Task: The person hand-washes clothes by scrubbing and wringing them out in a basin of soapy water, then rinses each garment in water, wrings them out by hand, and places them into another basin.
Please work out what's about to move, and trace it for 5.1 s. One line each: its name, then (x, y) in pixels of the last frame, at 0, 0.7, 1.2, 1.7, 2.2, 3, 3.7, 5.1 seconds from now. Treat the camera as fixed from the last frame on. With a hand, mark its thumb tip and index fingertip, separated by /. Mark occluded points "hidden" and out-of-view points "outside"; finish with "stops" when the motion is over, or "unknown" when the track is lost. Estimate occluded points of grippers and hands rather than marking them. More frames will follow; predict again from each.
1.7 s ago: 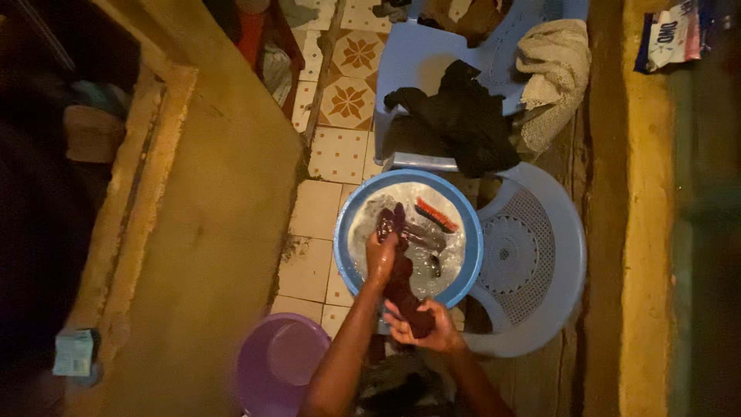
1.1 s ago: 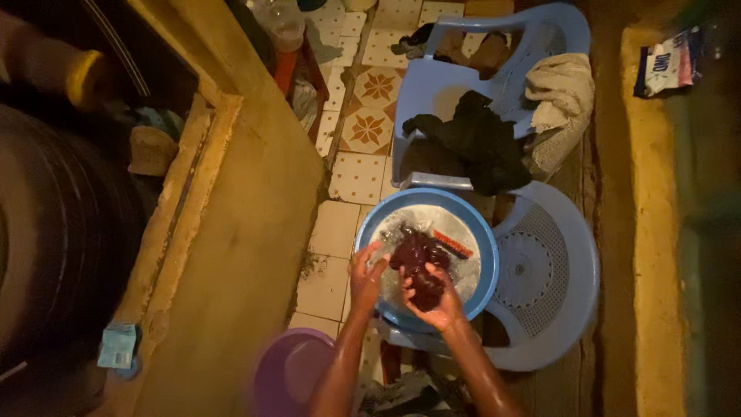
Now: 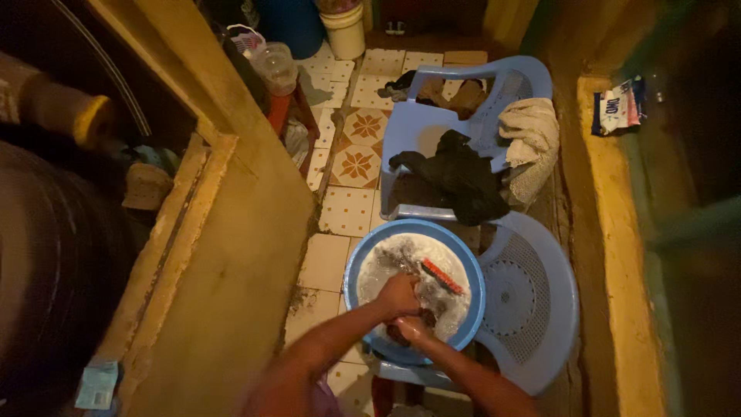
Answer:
maroon garment: (411, 322) (414, 313) (428, 322) (424, 292) (325, 325) outside hidden hidden
left hand: (417, 306)/(413, 295) (383, 287)/(437, 274) (442, 327)/(439, 304) (432, 300)/(423, 285) (340, 339)/(325, 330) outside outside (405, 321)/(414, 324)
right hand: (385, 309)/(387, 311) (419, 328)/(392, 326) (408, 348)/(406, 348) (395, 312)/(399, 311) (329, 355)/(339, 338) outside outside (434, 309)/(431, 311)

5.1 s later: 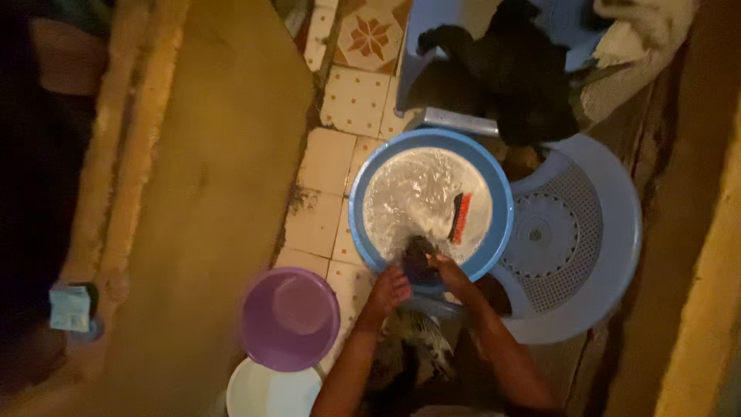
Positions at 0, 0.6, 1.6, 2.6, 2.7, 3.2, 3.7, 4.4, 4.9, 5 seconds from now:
dark brown garment: (419, 257) (435, 253) (461, 279) (428, 248) (425, 251) (461, 356) (436, 291) (416, 266) (407, 259) (402, 259)
left hand: (393, 266)/(403, 266) (419, 230)/(439, 233) (434, 252)/(448, 231) (448, 222)/(443, 209) (450, 217)/(447, 205) (434, 290)/(487, 276) (456, 242)/(445, 231) (426, 240)/(426, 233) (424, 249)/(404, 234) (418, 266)/(399, 248)
right hand: (427, 260)/(423, 258) (495, 254)/(478, 244) (493, 306)/(442, 279) (411, 249)/(416, 243) (415, 255)/(416, 250) (482, 353)/(431, 333) (435, 303)/(412, 291) (400, 258)/(416, 252) (391, 286)/(402, 267) (394, 276)/(410, 268)

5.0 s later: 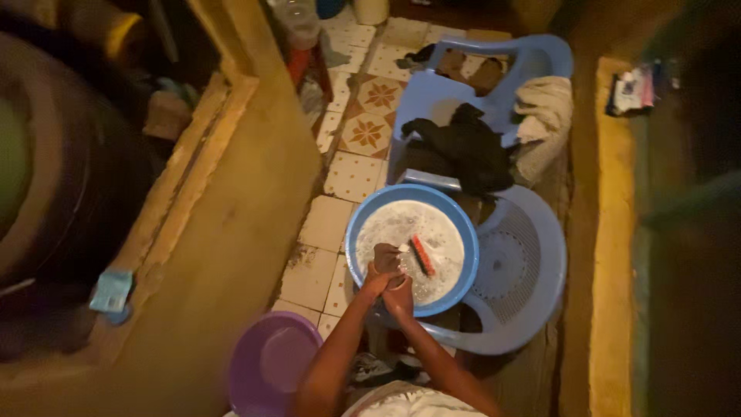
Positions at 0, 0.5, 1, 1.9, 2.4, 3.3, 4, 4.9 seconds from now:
dark brown garment: (389, 262) (289, 303) outside outside outside outside outside outside
left hand: (401, 264)/(387, 254) (277, 298)/(291, 289) outside outside outside outside outside outside
right hand: (382, 275)/(395, 273) (322, 298)/(314, 285) outside outside outside outside outside outside

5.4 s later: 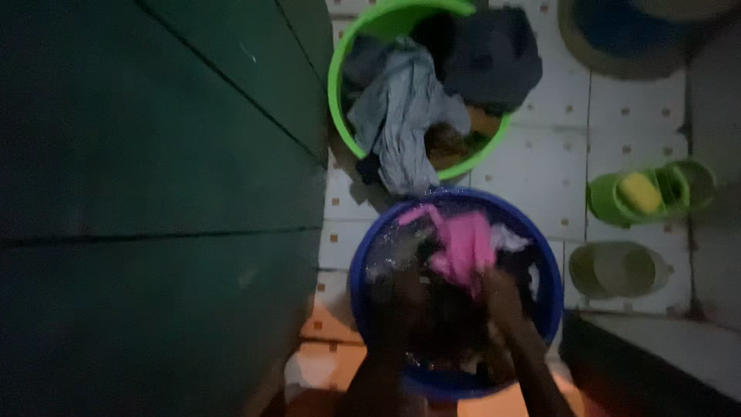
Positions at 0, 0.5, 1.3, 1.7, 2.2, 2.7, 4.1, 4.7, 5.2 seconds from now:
bright pink garment: (461, 246) (453, 245) (503, 289) (597, 389) (506, 378) outside outside (473, 309) (451, 108)
left hand: (437, 290)/(424, 263) (433, 301)/(424, 276) (438, 318)/(420, 275) (483, 313)/(460, 268) outside/(441, 376) (455, 275)/(449, 261) (529, 308)/(527, 286) (455, 262)/(432, 248) (381, 263)/(350, 239)
right hand: (481, 270)/(475, 284) (459, 241)/(464, 223) (530, 281)/(515, 275) (665, 371)/(606, 346) (493, 348)/(470, 341) outside (488, 343)/(468, 329) (449, 300)/(465, 280) (393, 173)/(416, 117)

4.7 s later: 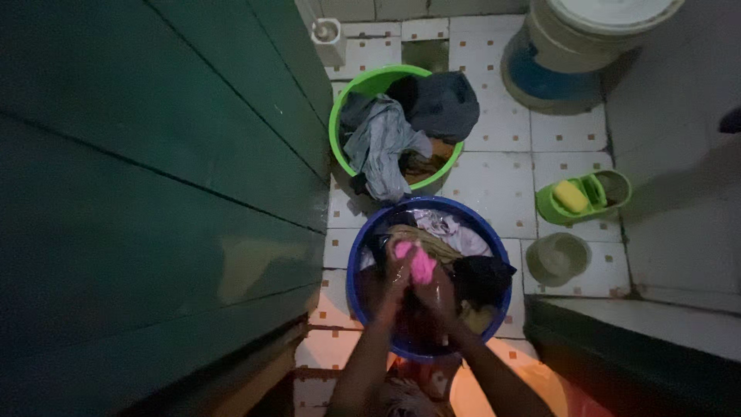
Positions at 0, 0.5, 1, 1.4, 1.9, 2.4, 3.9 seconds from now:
bright pink garment: (417, 262) (393, 136) (393, 136) (393, 136) (393, 136) (383, 110) (395, 141)
light grey garment: (381, 144) (381, 144) (372, 118) (343, 118) (343, 118) (372, 72) (357, 125)
left hand: (417, 248)/(402, 240) (368, 261)/(344, 243) (376, 261)/(348, 247) (375, 263)/(348, 249) (377, 263)/(352, 248) (381, 267)/(357, 251) (376, 265)/(352, 247)
right hand: (416, 279)/(428, 264) (373, 188)/(387, 148) (376, 116)/(385, 94) (370, 158)/(364, 148) (367, 170)/(370, 157) (408, 91)/(412, 74) (425, 238)/(444, 217)

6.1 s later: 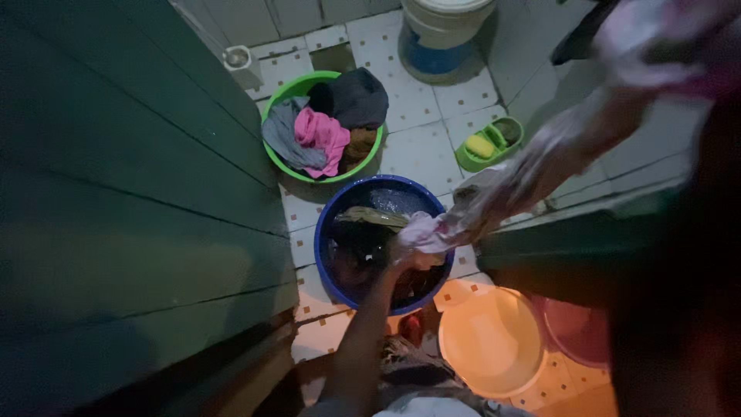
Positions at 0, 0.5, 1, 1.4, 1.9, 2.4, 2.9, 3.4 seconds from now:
pale pink patterned garment: (509, 180) (387, 221) (386, 230) (386, 223) (388, 226) (399, 228) (430, 210) (405, 243)
left hand: (436, 243)/(413, 218) (372, 239)/(372, 219) (369, 233)/(367, 222) (372, 230)/(367, 216) (381, 244)/(367, 237) (414, 241)/(402, 234) (455, 265)/(426, 212) (390, 287)/(402, 290)

